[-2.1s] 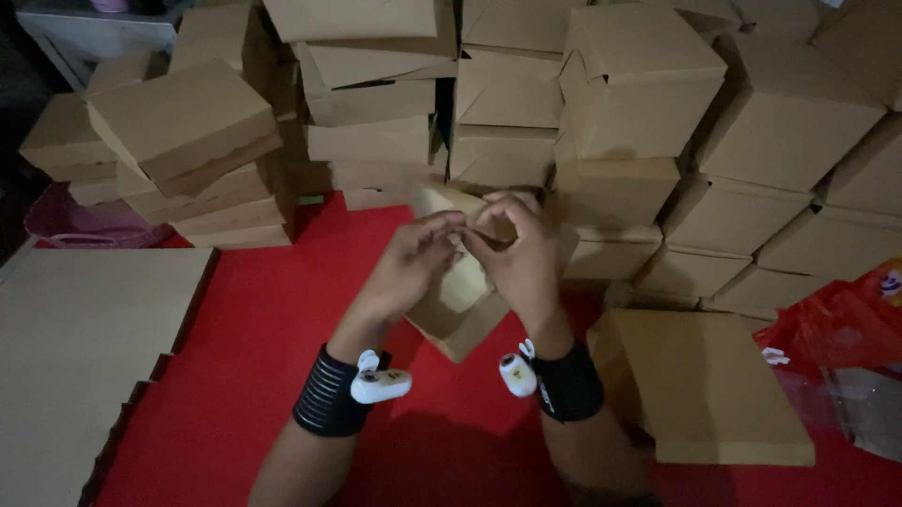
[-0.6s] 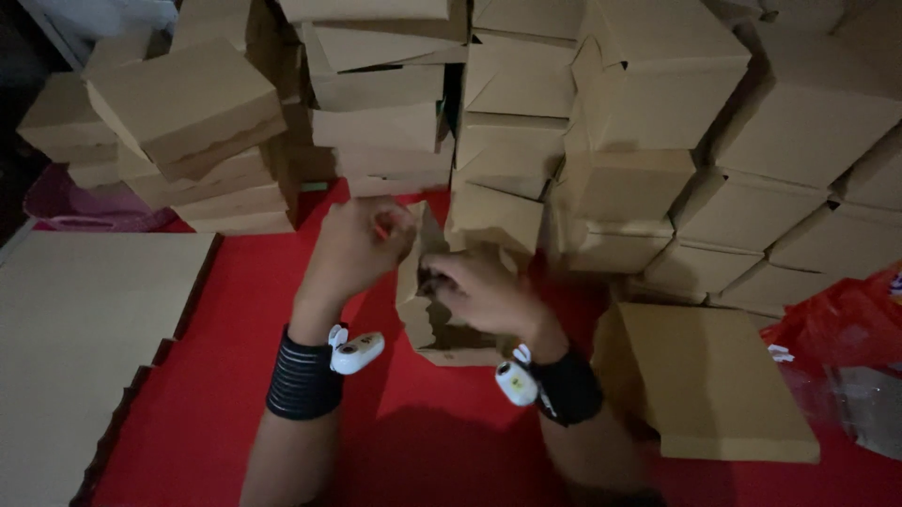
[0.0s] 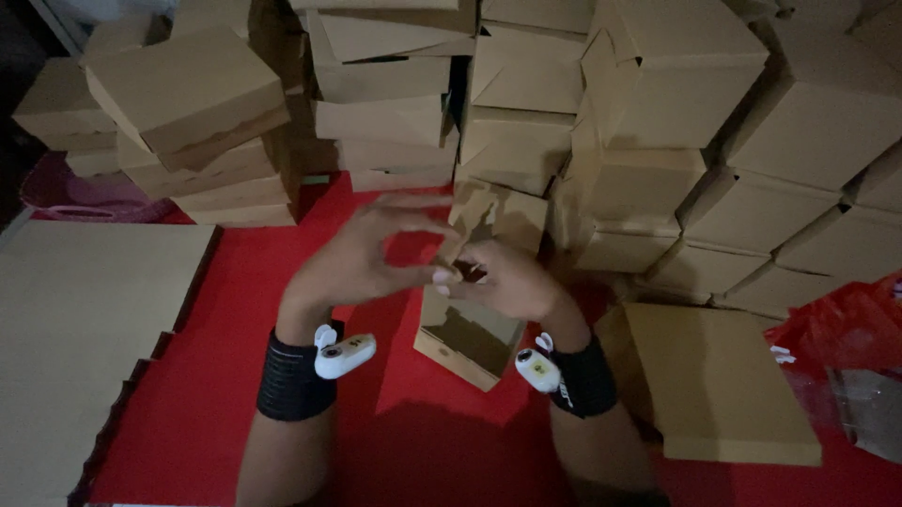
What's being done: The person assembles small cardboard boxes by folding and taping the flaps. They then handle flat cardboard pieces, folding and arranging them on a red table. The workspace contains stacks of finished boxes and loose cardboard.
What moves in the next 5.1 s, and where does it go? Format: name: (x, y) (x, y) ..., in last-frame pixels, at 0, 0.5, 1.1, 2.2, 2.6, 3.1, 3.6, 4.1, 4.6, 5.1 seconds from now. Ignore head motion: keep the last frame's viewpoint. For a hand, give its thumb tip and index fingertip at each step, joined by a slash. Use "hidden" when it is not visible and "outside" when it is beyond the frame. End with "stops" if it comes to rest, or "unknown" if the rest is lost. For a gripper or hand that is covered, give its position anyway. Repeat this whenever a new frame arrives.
small brown cardboard box: (472, 303) (467, 281) (465, 264) (431, 289) (438, 296) (441, 312) (444, 317) (446, 313) (432, 303) (409, 265)
left hand: (442, 271)/(455, 233) (423, 250)/(419, 242) (406, 217)/(412, 239) (427, 240)/(426, 258) (436, 245)/(436, 247) (449, 256)/(443, 245) (451, 276)/(445, 264) (444, 280)/(436, 261) (438, 270)/(432, 254) (444, 329)/(443, 315)
right hand: (438, 290)/(452, 288) (450, 276)/(447, 269) (446, 246)/(443, 237) (445, 252)/(447, 252) (438, 254)/(444, 255) (446, 269)/(457, 257) (449, 277)/(454, 256) (442, 277)/(446, 259) (452, 269)/(443, 255) (454, 322)/(457, 298)

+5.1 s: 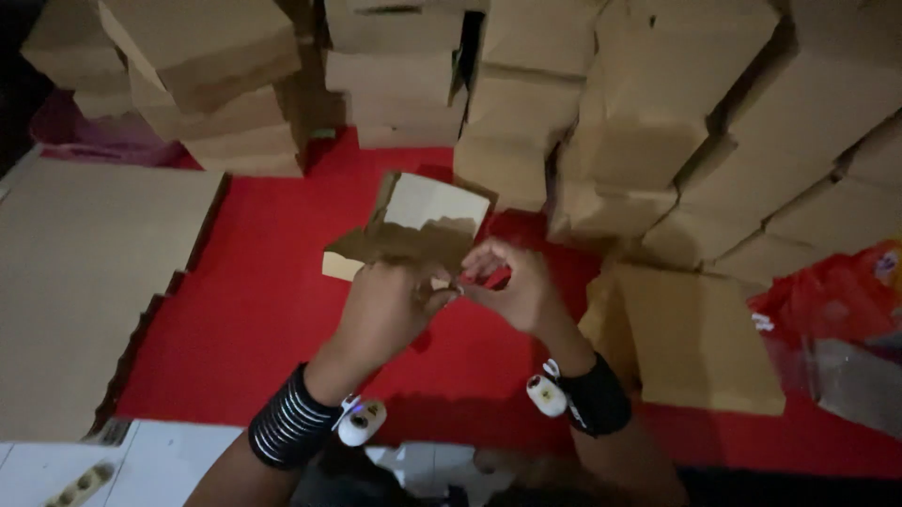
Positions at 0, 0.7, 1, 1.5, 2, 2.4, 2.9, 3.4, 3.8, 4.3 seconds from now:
small brown cardboard box: (416, 232) (407, 260) (407, 257) (422, 256) (439, 259) (446, 266) (441, 267) (448, 282) (451, 309) (458, 320)
left hand: (449, 299)/(449, 285) (442, 317)/(443, 314) (446, 320)/(450, 321) (422, 353)/(404, 326) (380, 330)/(386, 299) (392, 316)/(382, 265) (402, 266)/(389, 278) (404, 289)/(394, 266) (427, 294)/(412, 258) (424, 292)/(414, 268)
right hand: (459, 292)/(463, 269) (454, 324)/(458, 309) (449, 324)/(454, 308) (456, 344)/(453, 317) (472, 350)/(473, 292) (482, 306)/(492, 279) (483, 271)/(495, 265) (452, 286)/(465, 229) (441, 278)/(458, 258) (445, 279)/(459, 270)

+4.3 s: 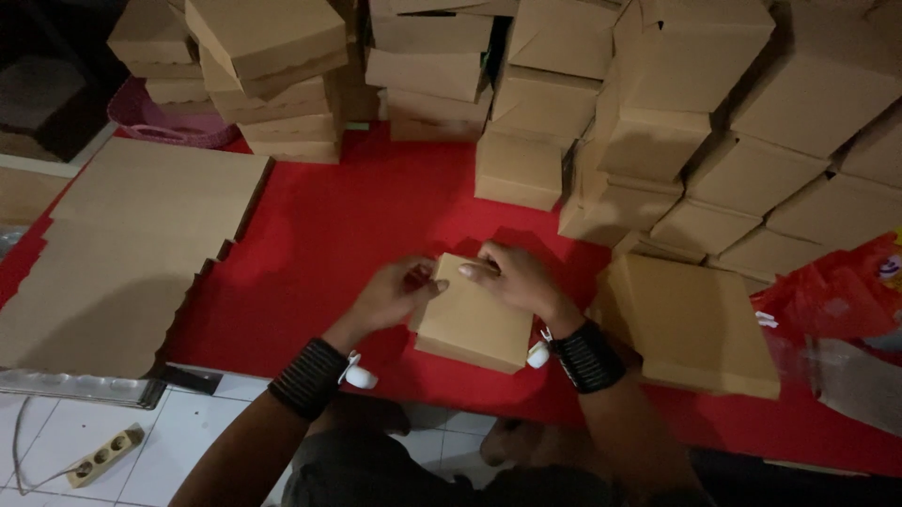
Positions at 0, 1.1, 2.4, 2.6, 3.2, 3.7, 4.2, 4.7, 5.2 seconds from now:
small brown cardboard box: (476, 315) (471, 328) (463, 350) (500, 360) (474, 311) (474, 282) (544, 185) (530, 153) (490, 155)
flat scalloped cardboard box blank: (135, 246) (135, 246) (135, 246) (135, 246) (135, 246) (135, 246) (135, 246) (135, 246) (107, 267)
left hand: (445, 287)/(436, 264) (428, 301)/(433, 278) (448, 304)/(450, 295) (472, 305)/(468, 305) (459, 326)/(426, 287) (435, 247)/(427, 257) (445, 277)/(425, 259) (301, 293)/(288, 270) (169, 333)/(133, 320)
right hand: (465, 276)/(479, 268) (450, 282)/(454, 263) (454, 283)/(466, 297) (512, 319)/(509, 306) (511, 294)/(509, 287) (511, 342)/(515, 266) (538, 234)/(557, 180) (515, 192)/(539, 137) (476, 185)/(477, 192)

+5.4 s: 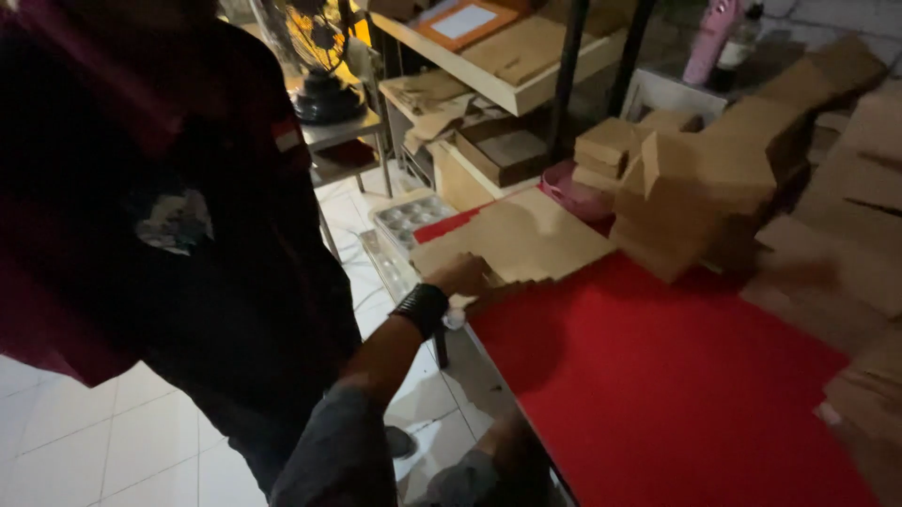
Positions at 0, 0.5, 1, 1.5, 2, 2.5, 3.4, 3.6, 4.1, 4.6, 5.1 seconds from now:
small brown cardboard box: (867, 387) outside outside stops
flat scalloped cardboard box blank: (514, 246) (517, 244) (533, 245) (667, 399) (714, 394) (756, 403) (750, 390) (754, 390) (755, 391) (758, 391) (739, 438)
left hand: (490, 289)/(490, 278) (497, 271)/(476, 282) (511, 287)/(476, 296) (566, 377)/(565, 385) (639, 456)/(678, 406) (650, 495)/(668, 478) (693, 465)/(713, 445) outside/(719, 490) (640, 485)/(665, 444) (670, 454)/(677, 449) (628, 481)/(642, 477)
right hand: (834, 398)/(828, 380) (826, 411)/(856, 393) (827, 416)/(835, 388) (826, 427)/(849, 394) outside/(772, 487) outside outside/(773, 484) outside/(761, 484) outside outside/(769, 493) outside

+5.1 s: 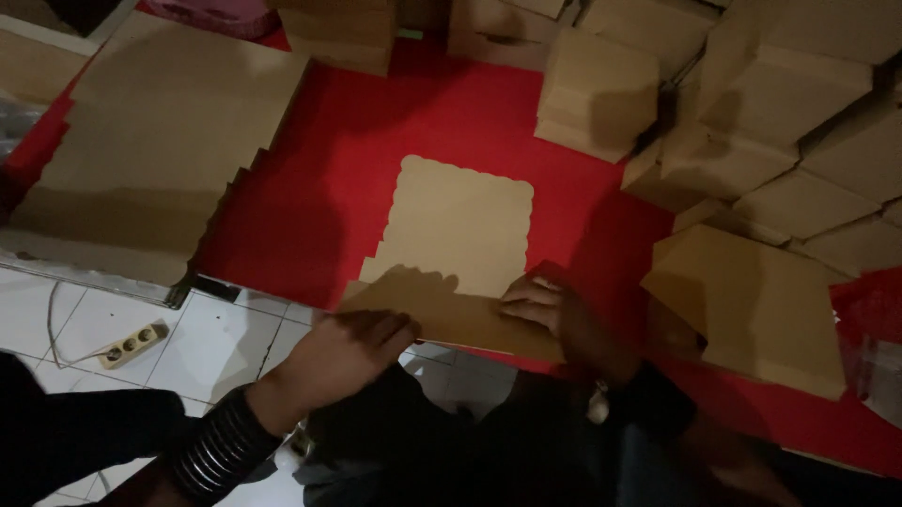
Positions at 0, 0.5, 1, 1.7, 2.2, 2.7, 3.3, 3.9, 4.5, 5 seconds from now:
flat scalloped cardboard box blank: (454, 261) (467, 245) (472, 237) (478, 239) (489, 245) (457, 258) (449, 274) (443, 276) (427, 290) (429, 290)
left hand: (401, 338)/(411, 325) (440, 339)/(451, 290) (449, 360)/(456, 292) (420, 336)/(407, 266) (428, 279)/(436, 227) (444, 354)/(442, 306) (445, 321)/(455, 269) (447, 312)/(467, 263) (443, 312)/(444, 291) (473, 288)/(479, 263)
right hand: (519, 325)/(495, 311) (491, 308)/(518, 270) (472, 329)/(466, 289) (483, 345)/(482, 306) (539, 287)/(558, 238) (500, 399)/(491, 353) (519, 236)/(555, 197) (551, 256)/(534, 244) (491, 312)/(477, 270) (490, 316)/(480, 281)

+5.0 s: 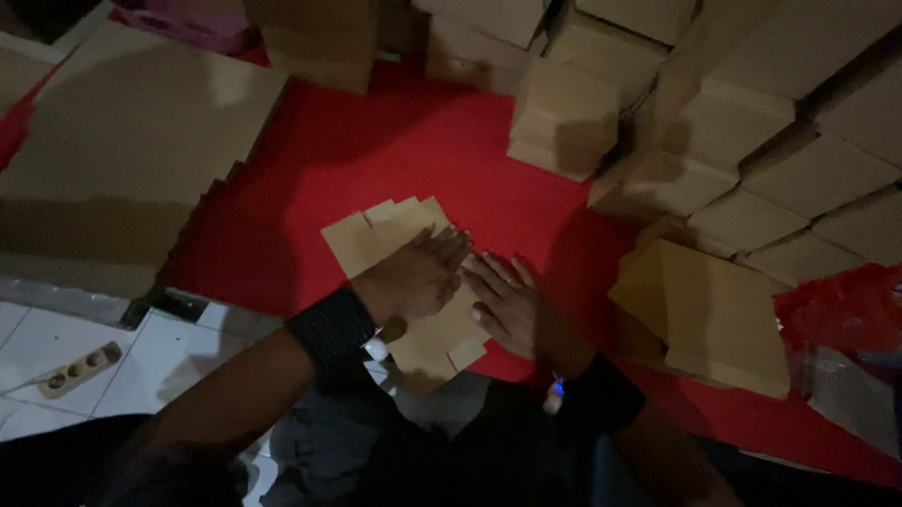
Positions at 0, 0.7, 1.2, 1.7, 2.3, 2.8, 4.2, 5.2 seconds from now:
flat scalloped cardboard box blank: (416, 289) (425, 285) (452, 246) (443, 232) (437, 234) (440, 238) (439, 234) (435, 227)
left hand: (458, 286)/(463, 264) (383, 290)/(372, 289) (444, 245)/(438, 237) (438, 321)/(427, 329) (450, 323)/(445, 313) (422, 350)/(413, 323) (332, 224)/(318, 232) (477, 304)/(477, 295)
right hand: (474, 312)/(464, 280) (443, 352)/(452, 280) (485, 283)/(498, 230) (488, 331)/(483, 316) (473, 310)/(475, 288) (507, 321)/(514, 285) (523, 348)/(516, 335) (537, 325)/(539, 319)

